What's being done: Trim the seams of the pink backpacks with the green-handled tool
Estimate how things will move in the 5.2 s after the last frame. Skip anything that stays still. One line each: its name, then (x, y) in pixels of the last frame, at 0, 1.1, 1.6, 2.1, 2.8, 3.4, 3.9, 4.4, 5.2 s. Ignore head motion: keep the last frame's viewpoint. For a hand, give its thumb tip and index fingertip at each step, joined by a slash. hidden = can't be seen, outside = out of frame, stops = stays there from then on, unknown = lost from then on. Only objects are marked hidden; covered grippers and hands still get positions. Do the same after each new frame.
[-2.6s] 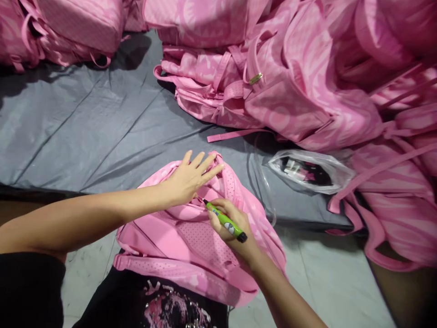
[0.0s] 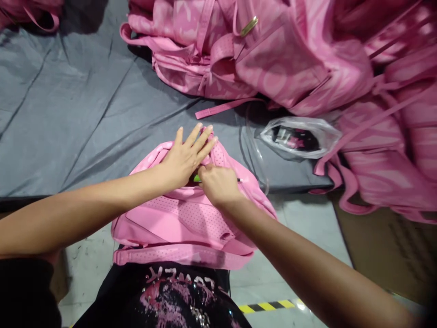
green-handled trimming tool: hidden (226, 191) (214, 195) (209, 195) (209, 196) (191, 192) (192, 192) (185, 191) (187, 191)
pink patterned backpack: (191, 208) (201, 208) (199, 205) (198, 205) (199, 206) (207, 206) (214, 211) stops
left hand: (193, 164)/(216, 139) (191, 171)/(212, 140) (190, 164)/(213, 142) (190, 166)/(214, 142) (190, 167)/(215, 142) (167, 178)/(193, 137) (158, 171)/(195, 141) (159, 175)/(194, 142) (154, 168)/(185, 135)

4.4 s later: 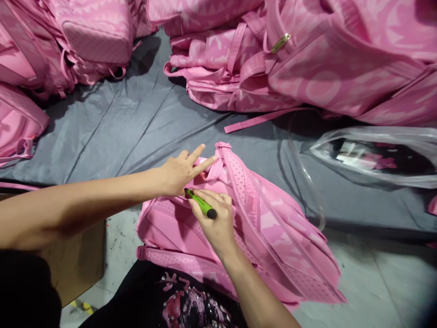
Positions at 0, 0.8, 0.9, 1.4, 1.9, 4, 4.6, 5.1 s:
green-handled trimming tool: (201, 204) (204, 204) (199, 203) (207, 206) (196, 201) hidden (270, 252) (229, 198)
pink patterned backpack: (234, 232) (230, 230) (227, 228) (225, 227) (228, 224) (214, 210) (214, 253) (205, 241)
black card tag: hidden hidden hidden hidden hidden hidden (231, 212) (207, 188)
left hand: (180, 186)/(215, 157) (176, 179)/(206, 150) (176, 179)/(206, 151) (174, 178)/(206, 152) (176, 178)/(205, 152) (173, 171)/(192, 149) (227, 206)/(217, 202) (176, 199)/(161, 167)
right hand: (190, 198)/(190, 193) (192, 201)/(192, 192) (192, 201)/(190, 192) (197, 203)/(196, 195) (191, 201)/(189, 193) (339, 158)/(351, 155) (255, 216)/(242, 201) (227, 193)/(209, 190)

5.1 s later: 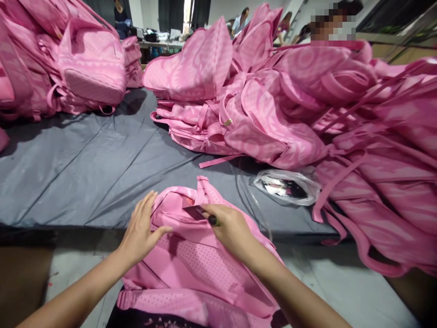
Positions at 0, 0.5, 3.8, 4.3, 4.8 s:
green-handled trimming tool: (212, 220) (214, 213) hidden hidden (269, 313)
pink patterned backpack: (198, 260) (196, 253) (95, 152) stops
pink patterned backpack: (272, 123) (272, 123) (266, 48) (213, 171) (194, 215)
black card tag: (195, 212) (180, 220) hidden hidden hidden
left hand: (169, 224)/(159, 195) (165, 224)/(158, 201) (213, 184)/(223, 186) unknown
right hand: (211, 215)/(197, 214) (178, 220)/(182, 221) (295, 69)/(280, 53) unknown

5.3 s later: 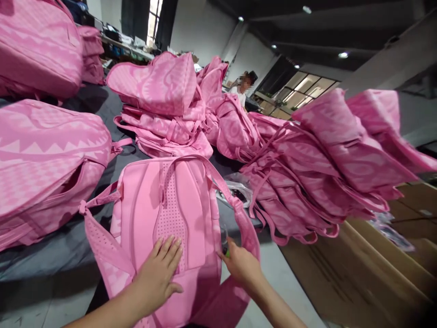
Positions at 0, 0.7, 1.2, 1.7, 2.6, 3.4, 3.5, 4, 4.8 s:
green-handled trimming tool: (226, 248) (209, 272) (223, 272) (238, 227) (234, 242) (232, 239) (231, 238) stops
pink patterned backpack: (167, 237) (167, 264) (178, 257) (179, 249) (176, 238) (174, 237) (174, 240) (175, 240) (174, 249)
left hand: (181, 289)/(183, 249) (210, 235)/(202, 221) (200, 207)/(193, 197) (200, 230)/(193, 220) (200, 233)/(194, 224) (197, 232)/(195, 225) stops
right hand: (221, 248)/(222, 240) (200, 270)/(199, 264) (216, 266)/(212, 257) (258, 223)/(229, 217) (223, 235)/(220, 237) (219, 232)/(218, 235) (219, 231)/(218, 236) (220, 226)/(218, 233) (219, 228)/(215, 232)

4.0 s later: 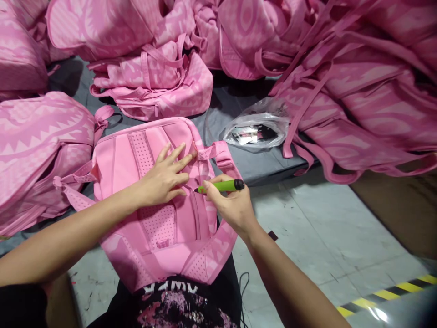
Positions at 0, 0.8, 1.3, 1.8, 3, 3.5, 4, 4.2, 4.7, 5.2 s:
green-handled trimming tool: (221, 187) (220, 189) (213, 189) (291, 188) hidden hidden (185, 223) (192, 211) (182, 165) (183, 179)
pink patterned backpack: (158, 202) (160, 210) (160, 217) (168, 255) (137, 205) (158, 219) (182, 234) (181, 243) (179, 234) (178, 235)
left hand: (184, 190)/(183, 184) (185, 188)/(185, 183) (186, 190)/(184, 180) (206, 210)/(184, 194) (157, 165)/(162, 146) unknown
right hand: (203, 181)/(205, 189) (204, 183)/(204, 188) (201, 186)/(205, 197) (271, 190)/(243, 164) unknown

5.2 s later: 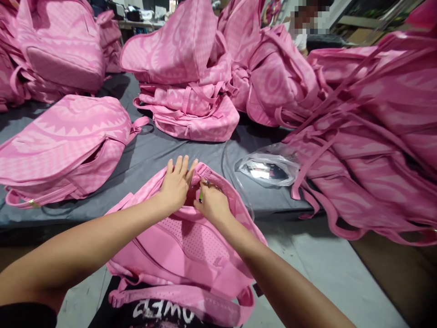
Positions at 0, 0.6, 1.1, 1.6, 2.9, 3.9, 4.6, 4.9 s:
green-handled trimming tool: (201, 193) (229, 186) (235, 188) (241, 190) (233, 211) (231, 218) (231, 219) (225, 222)
pink patterned backpack: (188, 244) (202, 235) (196, 228) (194, 227) (190, 234) (203, 233) (208, 231) (212, 228)
left hand: (187, 191)/(195, 164) (188, 193)/(190, 161) (185, 185)/(190, 167) (187, 185)/(190, 164) (185, 186)/(187, 168) (176, 199)/(196, 165) (171, 187)/(194, 167) (170, 187)/(189, 166)
right hand: (198, 200)/(200, 180) (219, 191)/(211, 180) unknown

